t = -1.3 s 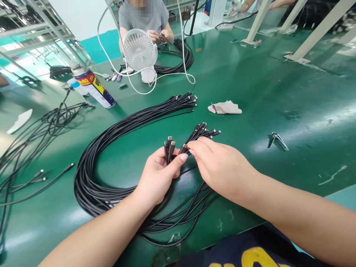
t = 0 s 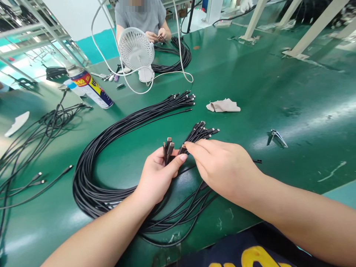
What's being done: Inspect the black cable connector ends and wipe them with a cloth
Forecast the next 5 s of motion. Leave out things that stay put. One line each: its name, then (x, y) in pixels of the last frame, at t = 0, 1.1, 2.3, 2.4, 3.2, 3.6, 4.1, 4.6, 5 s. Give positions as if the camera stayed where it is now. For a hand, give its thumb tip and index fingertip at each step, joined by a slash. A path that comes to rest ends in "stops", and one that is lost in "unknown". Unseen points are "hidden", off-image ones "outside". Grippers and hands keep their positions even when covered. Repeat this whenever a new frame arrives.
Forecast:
bundle of black USB cables: (171, 153) (171, 153) (171, 152) (171, 152) (171, 152) (176, 155) (176, 154) (178, 156) (173, 153)
thin black pick tool: (224, 153) (221, 154) (222, 152) (222, 152) hidden hidden (211, 141) (208, 146) (206, 149)
left hand: (187, 155)/(179, 156) (189, 155)/(180, 156) (188, 153)/(178, 156) (188, 153)/(178, 156) (188, 153)/(178, 157) (193, 158)/(183, 159) (194, 158)/(182, 159) (195, 160)/(185, 159) (190, 155)/(181, 158)
right hand: (197, 154)/(188, 148) (195, 153)/(188, 150) (198, 152)/(186, 145) (197, 151)/(186, 146) (194, 147)/(186, 145) (188, 144)/(191, 150) (194, 140)/(189, 143) (193, 148)/(195, 154) (197, 148)/(196, 155)

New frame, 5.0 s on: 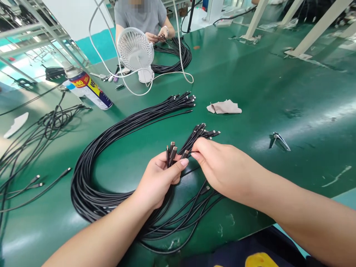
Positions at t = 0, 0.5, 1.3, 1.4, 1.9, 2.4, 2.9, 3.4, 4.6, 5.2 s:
bundle of black USB cables: (173, 156) (173, 157) (173, 158) (173, 158) (173, 157) (175, 158) (175, 157) (176, 157) (179, 159) (179, 162)
thin black pick tool: (207, 154) hidden hidden hidden hidden (207, 151) (209, 144) (206, 143) (204, 144) (204, 152)
left hand: (190, 159)/(181, 161) (190, 160)/(180, 162) (190, 160)/(181, 162) (190, 160)/(181, 162) (189, 160)/(180, 162) (194, 162)/(184, 163) (194, 162)/(183, 162) (194, 163)/(184, 162) (192, 163)/(196, 169) (190, 161)/(196, 169)
right hand: (198, 152)/(197, 159) (200, 161)/(192, 163) (201, 161)/(190, 159) (201, 161)/(191, 159) (199, 157)/(190, 155) (192, 151)/(190, 158) (196, 144)/(194, 149) (192, 144)/(195, 151) (189, 141)/(198, 151) (186, 155)/(192, 164)

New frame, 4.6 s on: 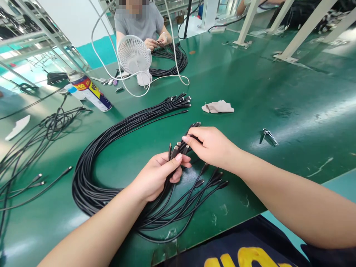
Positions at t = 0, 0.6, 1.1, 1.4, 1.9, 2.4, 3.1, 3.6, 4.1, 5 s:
thin black pick tool: (197, 139) (196, 146) (199, 140) (203, 144) (212, 150) (213, 148) (216, 146) (219, 146) (220, 146) (199, 145)
left hand: (186, 156)/(190, 162) (184, 154)/(190, 162) (180, 152)/(186, 161) (180, 151)/(187, 158) (180, 151)/(182, 161) (181, 151)/(180, 161) (182, 152)/(181, 159) (181, 152)/(182, 160) (181, 152)/(181, 160) (184, 152)/(188, 161)
right hand: (184, 138)/(192, 146) (180, 149)/(185, 157) (193, 140)/(193, 142) (192, 149)/(186, 153) (187, 149)/(182, 148) (189, 149)/(182, 147) (191, 149)/(181, 145) (192, 150)/(182, 145) (192, 150)/(182, 146) (186, 146)/(182, 154)

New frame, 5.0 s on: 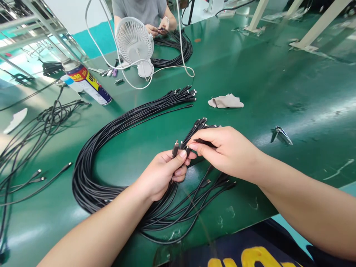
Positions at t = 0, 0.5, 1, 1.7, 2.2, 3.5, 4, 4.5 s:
thin black pick tool: (207, 143) (206, 144) (221, 125) (221, 155) (222, 155) (223, 155) (226, 156) (211, 151)
left hand: (190, 151)/(194, 160) (192, 152)/(193, 161) (191, 154)/(181, 158) stops
right hand: (191, 144)/(188, 153) (197, 146)/(191, 149) (205, 128)/(204, 122) (197, 153)/(189, 151) (197, 152)/(190, 154) (197, 153)/(188, 147) (200, 154)/(189, 148) (198, 146)/(190, 143)

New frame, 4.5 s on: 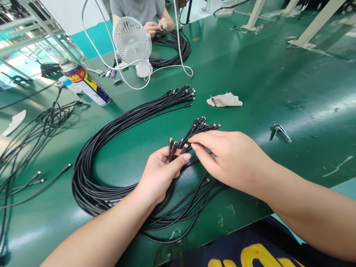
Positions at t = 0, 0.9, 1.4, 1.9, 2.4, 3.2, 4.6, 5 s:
thin black pick tool: (210, 151) (207, 150) (206, 150) (205, 145) (219, 152) (220, 151) (223, 150) (206, 148)
right hand: (198, 146)/(189, 142) (194, 146)/(188, 150) (196, 149)/(191, 151) (197, 146)/(194, 150) (195, 152)/(186, 149) (195, 152)/(187, 148) stops

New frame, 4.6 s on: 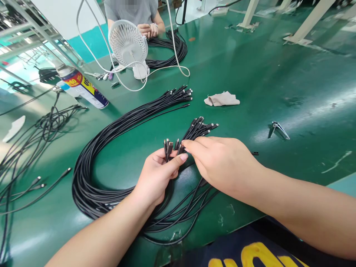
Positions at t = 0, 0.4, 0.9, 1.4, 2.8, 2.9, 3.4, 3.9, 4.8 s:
bundle of black USB cables: (170, 153) (170, 152) (172, 153) (172, 153) (173, 152) (175, 152) (166, 151) (177, 154) (174, 149)
thin black pick tool: (221, 150) (205, 148) (202, 142) (202, 144) (204, 141) (202, 144) (202, 139) (203, 143) (198, 146)
left hand: (189, 155)/(179, 159) (189, 155)/(178, 159) (190, 154)/(181, 158) (191, 155)/(184, 158) (182, 149)/(189, 158) (184, 151)/(191, 159) (176, 150)/(187, 153) (188, 158)/(191, 167) (181, 151)/(188, 158)
right hand: (196, 153)/(186, 146) (194, 147)/(187, 147) (188, 145)/(185, 151) (190, 146)/(189, 153) (185, 144)/(185, 147) (183, 146)/(186, 153) (186, 140)/(195, 149) (182, 152)/(184, 154) (193, 149)/(185, 155)

